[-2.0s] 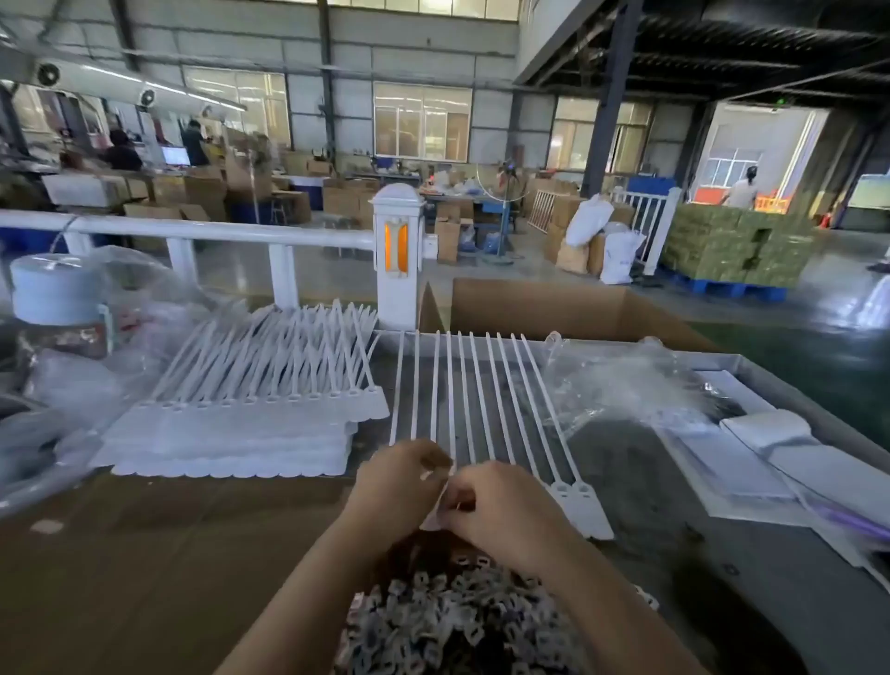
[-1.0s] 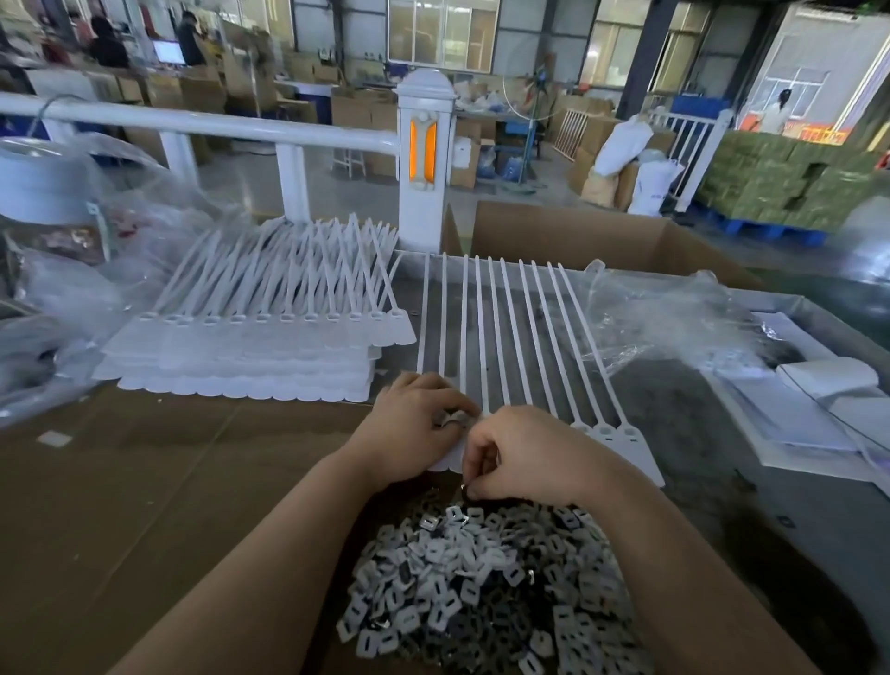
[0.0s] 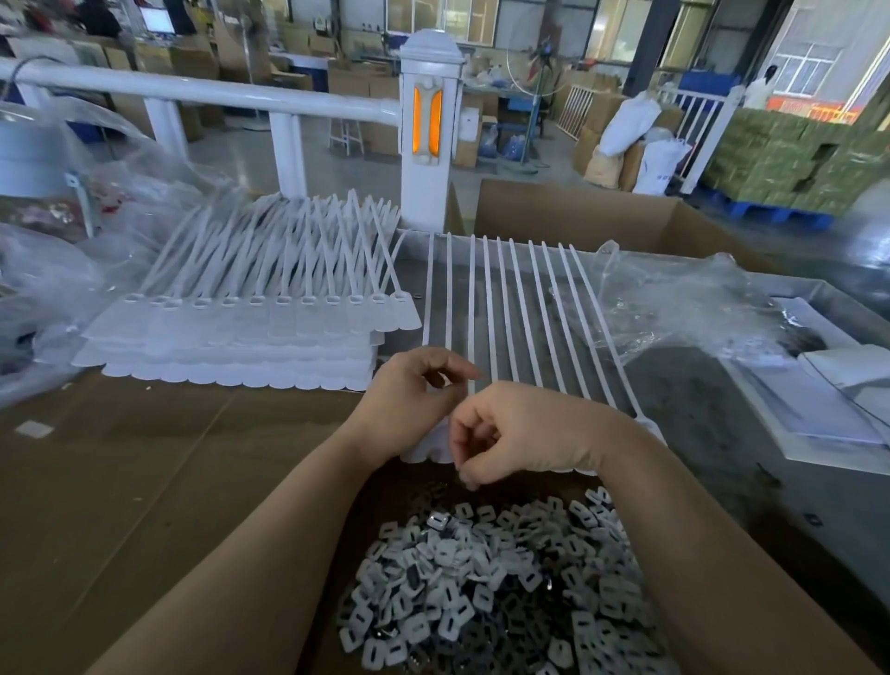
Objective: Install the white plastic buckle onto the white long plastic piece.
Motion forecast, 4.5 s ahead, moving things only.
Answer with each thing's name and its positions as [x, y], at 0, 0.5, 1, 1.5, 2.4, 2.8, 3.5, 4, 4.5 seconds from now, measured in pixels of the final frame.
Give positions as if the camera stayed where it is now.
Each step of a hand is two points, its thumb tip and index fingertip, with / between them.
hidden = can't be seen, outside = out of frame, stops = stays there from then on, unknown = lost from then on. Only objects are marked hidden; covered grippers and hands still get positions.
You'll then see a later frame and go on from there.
small metal locking clip: [463, 483] [470, 365] [459, 366] [456, 367] [455, 372] [420, 408] hidden hidden hidden
left hand: [460, 388]/[482, 376] [466, 354]/[468, 377] [459, 358]/[464, 365] [454, 361]/[464, 366] [449, 360]/[449, 377] [422, 386]/[415, 395] [420, 392]/[409, 400] [422, 396]/[409, 399] [423, 400]/[413, 401]
right hand: [461, 480]/[458, 468] [472, 365]/[475, 368] [458, 359]/[461, 361] [453, 369]/[463, 354] [459, 367]/[454, 379] [455, 393]/[457, 402] stops

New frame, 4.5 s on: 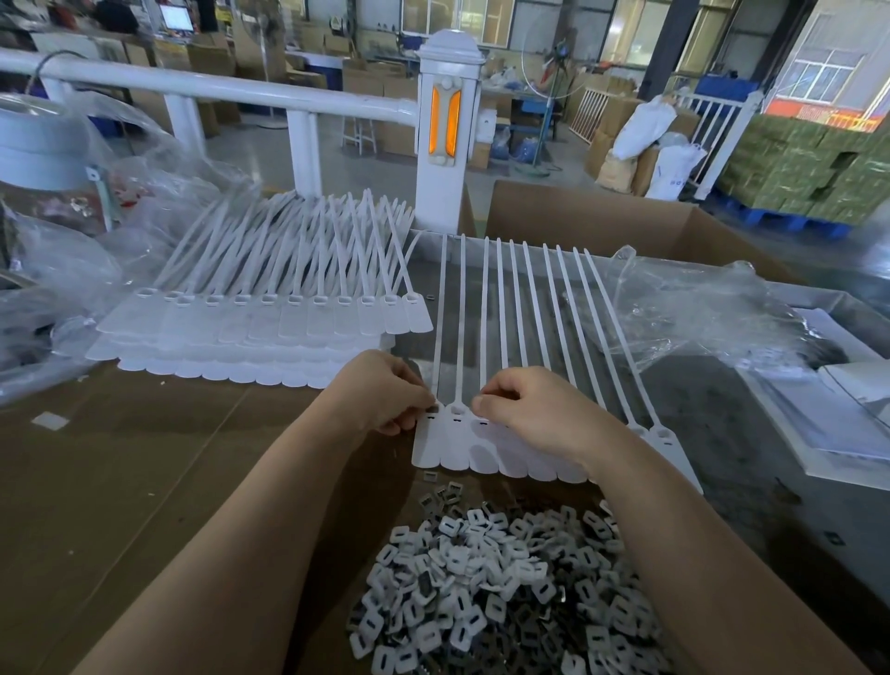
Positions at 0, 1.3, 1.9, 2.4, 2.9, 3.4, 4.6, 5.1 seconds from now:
small white plastic buckle: hidden [500, 484] [463, 380] [476, 392] [433, 405] [431, 405] hidden hidden
left hand: [435, 398]/[425, 398] [502, 480]/[502, 473] [461, 377]/[462, 375] [472, 382]/[472, 384] [434, 381]/[432, 396] [432, 384]/[426, 397] [436, 397]/[423, 397] [434, 399]/[421, 399]
right hand: [469, 394]/[473, 404] [476, 392]/[475, 407] [474, 391]/[473, 396] [479, 385]/[478, 396] [471, 376]/[472, 391] [474, 374]/[472, 391] [444, 490]/[435, 475] [434, 506]/[423, 480]

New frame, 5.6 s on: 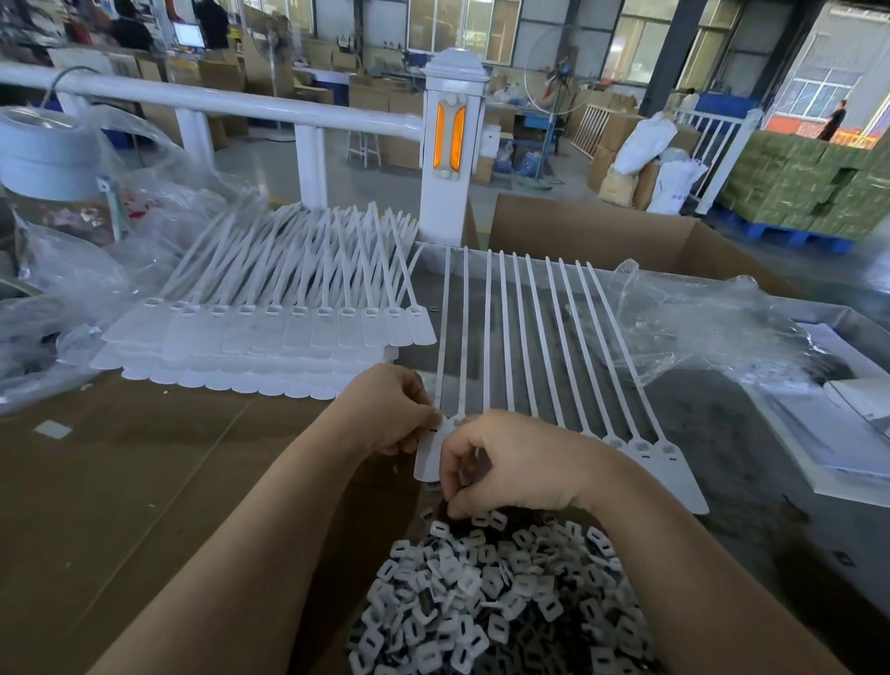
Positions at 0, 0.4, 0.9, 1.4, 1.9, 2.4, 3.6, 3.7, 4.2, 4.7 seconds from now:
small metal locking clip: [448, 511] [467, 399] [474, 398] [480, 385] [478, 390] [462, 414] hidden hidden hidden hidden
small white plastic buckle: hidden hidden hidden hidden hidden hidden [439, 529] [439, 529] [439, 529] [437, 510]
left hand: [439, 412]/[428, 411] [466, 376]/[466, 393] [474, 398]/[475, 388] [475, 387]/[477, 379] [469, 378]/[469, 387] [459, 397]/[455, 414] [468, 411]/[460, 411] [468, 409]/[461, 407] stops
right hand: [439, 513]/[444, 501] [467, 406]/[468, 400] [477, 400]/[473, 388] [485, 385]/[475, 388] [489, 384]/[478, 397] [483, 393]/[481, 403] [475, 423]/[475, 423] [474, 444]/[473, 441] [446, 531]/[414, 515] [434, 500]/[429, 499]

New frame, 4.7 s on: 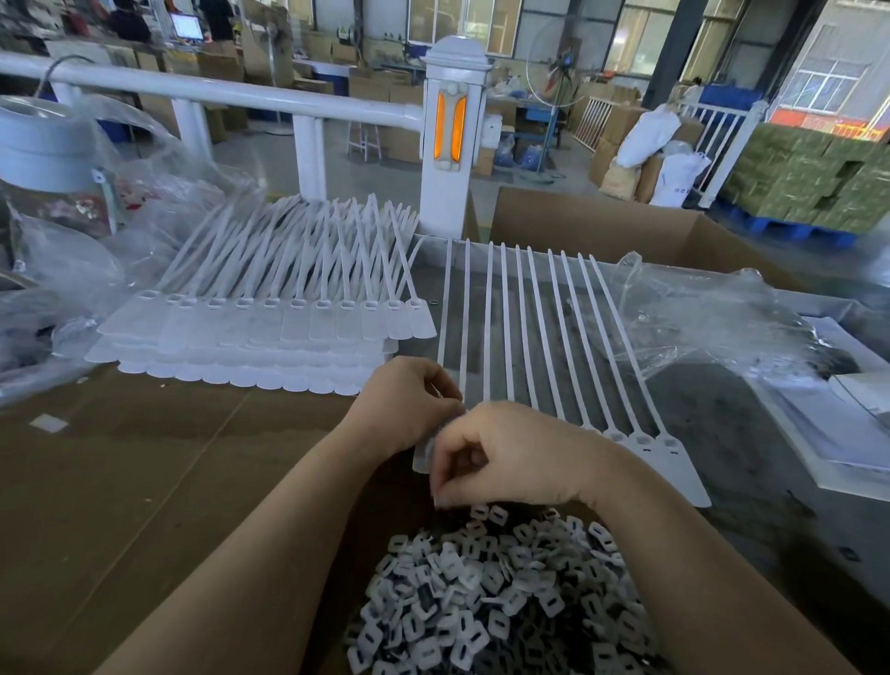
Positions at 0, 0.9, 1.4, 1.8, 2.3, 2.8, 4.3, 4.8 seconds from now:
small white plastic buckle: [438, 504] [473, 390] [470, 406] [467, 412] [466, 412] [466, 412] hidden hidden
left hand: [463, 404]/[459, 401] [473, 386]/[472, 381] [466, 394]/[472, 396] [465, 398]/[474, 404] [462, 398]/[467, 405] [464, 400]/[464, 410] [464, 413]/[456, 401] [465, 400]/[457, 401]
right hand: [435, 495]/[430, 493] [477, 395]/[475, 393] [477, 400]/[469, 405] [480, 405]/[466, 411] [480, 403]/[469, 408] [479, 404]/[465, 406] [437, 537]/[425, 527] [456, 510]/[450, 500]

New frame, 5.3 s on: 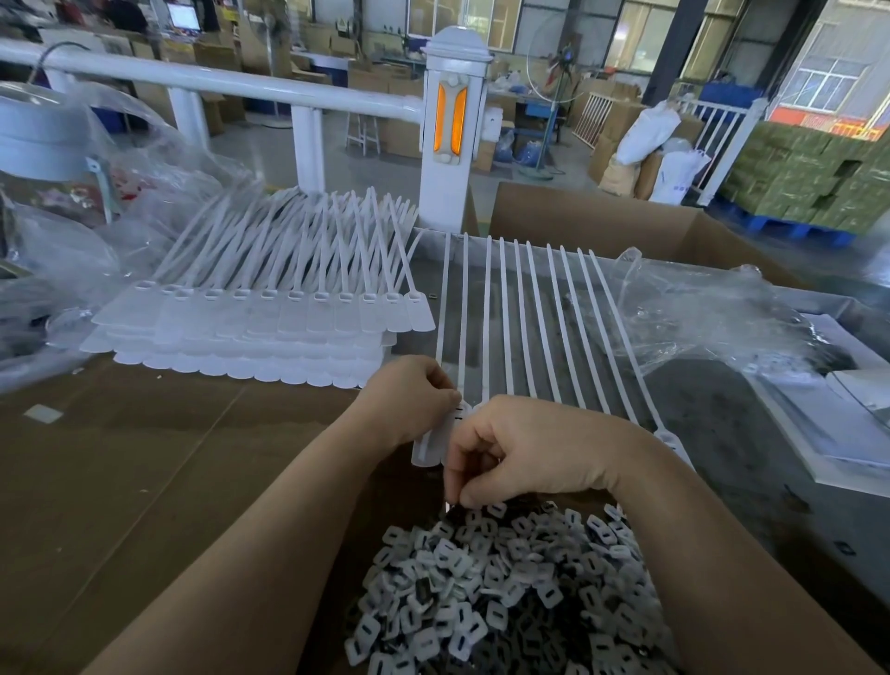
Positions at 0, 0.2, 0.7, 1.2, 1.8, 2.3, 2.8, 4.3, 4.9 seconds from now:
small metal locking clip: [448, 508] [455, 505] [454, 514] [478, 381] [491, 365] [495, 369] [489, 402] hidden hidden
small white plastic buckle: [502, 484] [502, 484] [502, 484] [502, 484] [502, 484] [502, 484] [502, 484] [502, 487] [507, 404]
left hand: [458, 390]/[455, 392] [456, 390]/[454, 393] [448, 379]/[447, 386] [456, 349]/[459, 355] [481, 352]/[489, 363] [486, 358]/[490, 370] [475, 394]/[477, 385] [514, 484]/[528, 471] [505, 412]/[505, 401]
right hand: [459, 495]/[445, 494] [453, 515]/[437, 503] [454, 511]/[451, 501] [475, 385]/[474, 377] [492, 348]/[494, 349] [501, 352]/[493, 361] [498, 388]/[500, 407] [494, 382]/[492, 389] [496, 377]/[489, 387]

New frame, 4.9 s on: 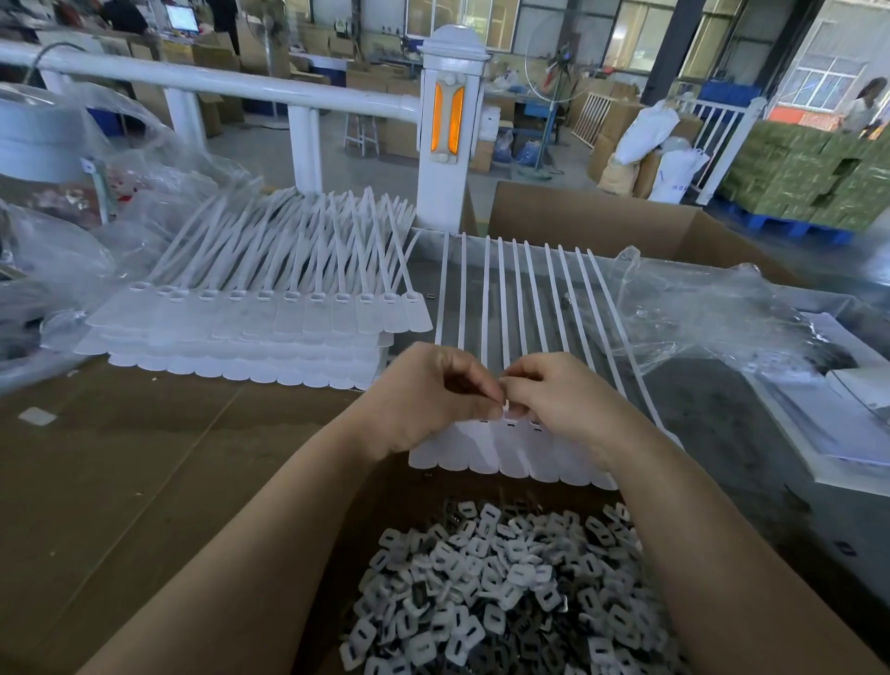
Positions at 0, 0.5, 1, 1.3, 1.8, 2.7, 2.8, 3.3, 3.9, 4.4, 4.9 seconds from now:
row of joined white plastic seal ties: [531, 370] [531, 370] [531, 370] [531, 370] [528, 369] [529, 370] [529, 368] [528, 367] [513, 367] stops
small white plastic buckle: [505, 405] [496, 379] [491, 386] [491, 387] [484, 413] [484, 415] hidden hidden hidden hidden hidden
left hand: [502, 413]/[503, 402] [496, 384]/[494, 376] [479, 383]/[483, 382] [488, 377]/[483, 387] [479, 391]/[471, 406] [479, 398]/[495, 404] [473, 401]/[496, 404] [479, 412]/[493, 401] [466, 394]/[470, 396] [462, 393]/[468, 394] [459, 391]/[467, 395]
right hand: [494, 377]/[486, 388] [493, 373]/[487, 378] [493, 373]/[489, 378] [490, 380]/[484, 384] [499, 382]/[490, 385] [501, 379]/[493, 382] [500, 379]/[493, 383] [491, 392]/[481, 396] [451, 516]/[433, 500] [458, 510]/[453, 500] [462, 484]/[455, 480]

